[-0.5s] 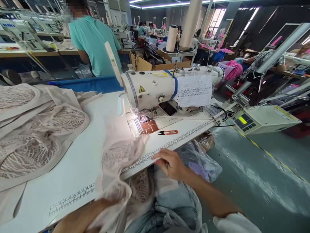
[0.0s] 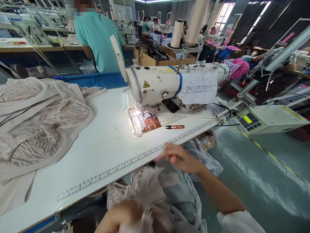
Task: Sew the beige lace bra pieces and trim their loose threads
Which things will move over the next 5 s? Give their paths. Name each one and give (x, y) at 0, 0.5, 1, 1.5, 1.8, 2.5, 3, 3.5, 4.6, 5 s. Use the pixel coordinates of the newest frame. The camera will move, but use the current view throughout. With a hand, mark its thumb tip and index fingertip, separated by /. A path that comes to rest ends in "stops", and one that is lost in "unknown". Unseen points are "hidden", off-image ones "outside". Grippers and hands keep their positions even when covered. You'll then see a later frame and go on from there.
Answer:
beige lace bra: hidden (139, 196) (164, 199) (154, 201) (154, 202) (153, 199) (156, 201) (151, 206) (152, 205) (154, 195)
thin wooden-handled awl: (176, 157) (167, 173) (174, 170) (164, 179) (163, 182) hidden hidden (183, 162) (167, 175) (161, 180)
right hand: (167, 159)/(155, 162) (161, 174)/(155, 170) (165, 172)/(173, 178) (163, 179)/(150, 179) (161, 180)/(147, 181) (158, 183)/(145, 180) (161, 170)/(172, 183) (182, 148)/(188, 160) (153, 180)/(153, 188) (155, 178)/(158, 185)

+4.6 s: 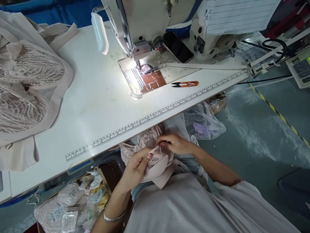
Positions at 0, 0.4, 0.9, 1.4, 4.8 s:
beige lace bra: (159, 163) (161, 154) (158, 158) (158, 158) hidden
thin wooden-handled awl: (175, 138) (168, 142) (165, 140) hidden hidden
left hand: (151, 152)/(153, 160) (156, 148)/(155, 155) (153, 146)/(157, 146) (157, 146)/(159, 147) unknown
right hand: (160, 143)/(160, 148) (161, 141)/(164, 146) (161, 143)/(150, 138) (160, 145)/(148, 139) unknown

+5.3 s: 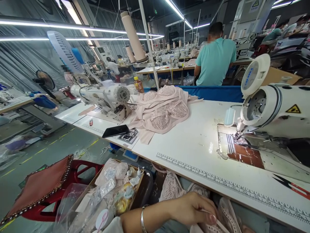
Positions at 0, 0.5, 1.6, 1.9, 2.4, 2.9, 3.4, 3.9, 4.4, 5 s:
beige lace bra: (217, 221) outside (222, 228) (222, 228) (225, 231) outside (225, 232) (219, 230) stops
thin wooden-handled awl: hidden hidden hidden hidden hidden hidden outside outside stops
left hand: (221, 224)/outside (226, 231)/outside (226, 219)/(224, 226) (228, 219)/(225, 225) (227, 224)/outside outside (225, 226)/(208, 231) (227, 225)/(223, 231) (225, 222)/(223, 231) (227, 224)/(224, 232)

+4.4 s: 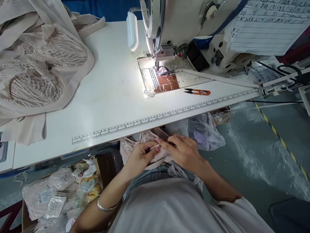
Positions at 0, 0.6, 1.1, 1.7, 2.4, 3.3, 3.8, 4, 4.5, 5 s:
beige lace bra: (159, 154) (159, 155) (159, 155) (159, 155) (160, 156) (162, 155) (161, 156) (160, 157) (162, 156) (166, 154)
left hand: (161, 147)/(163, 151) (162, 147)/(163, 150) (163, 147)/(162, 153) (161, 147)/(164, 148) (162, 147)/(164, 149) (162, 149)/(158, 159) (161, 150)/(164, 154) (161, 149)/(164, 155) (163, 149)/(164, 156) (161, 150)/(158, 159)
right hand: (170, 142)/(158, 138) (170, 144)/(156, 138) (170, 142)/(158, 135) (171, 144)/(157, 139) (169, 146)/(155, 139) (185, 132)/(174, 131) (161, 145)/(163, 147) (164, 144)/(164, 152) (166, 145)/(171, 150) (170, 138)/(168, 142)

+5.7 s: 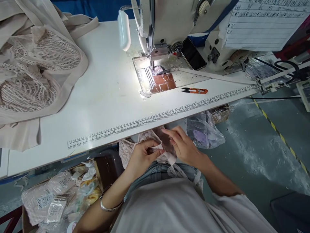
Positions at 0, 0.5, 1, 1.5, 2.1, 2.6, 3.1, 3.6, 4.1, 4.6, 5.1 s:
thin wooden-handled awl: hidden (167, 145) (167, 145) (168, 146) (171, 149) (173, 145) (174, 141) (174, 141) (171, 151) hidden hidden
left hand: (164, 149)/(161, 152) (163, 148)/(161, 150) (163, 148)/(161, 150) (166, 153)/(165, 159) (165, 152)/(163, 153) (165, 154)/(163, 157) (158, 148)/(158, 153) (157, 147)/(158, 151) (158, 147)/(162, 149) (157, 145)/(158, 151) (159, 146)/(161, 150)
right hand: (169, 141)/(162, 133) (166, 147)/(158, 142) (166, 147)/(158, 142) (179, 134)/(170, 133) (161, 147)/(163, 150) (175, 131)/(176, 136) (164, 143)/(166, 146) (169, 143)/(159, 138) (161, 145)/(162, 147) (172, 135)/(174, 140) (164, 141)/(166, 148)

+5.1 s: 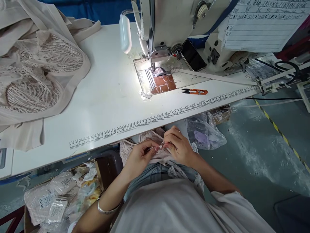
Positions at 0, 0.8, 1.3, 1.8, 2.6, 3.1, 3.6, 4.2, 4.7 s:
beige lace bra: (161, 154) (164, 150) (165, 154) (166, 157) (170, 142) (169, 145) (168, 149) (163, 154) (163, 154)
left hand: (159, 147)/(161, 150) (157, 149)/(161, 153) (154, 146)/(155, 154) (162, 151)/(156, 157) (166, 146)/(159, 149) unknown
right hand: (164, 141)/(166, 148) (174, 135)/(170, 138) (166, 146)/(169, 152) (170, 147)/(172, 151) (195, 136)/(194, 141) (193, 135)/(184, 135) (173, 143)/(177, 142) (174, 145)/(159, 144) (172, 145)/(161, 142)

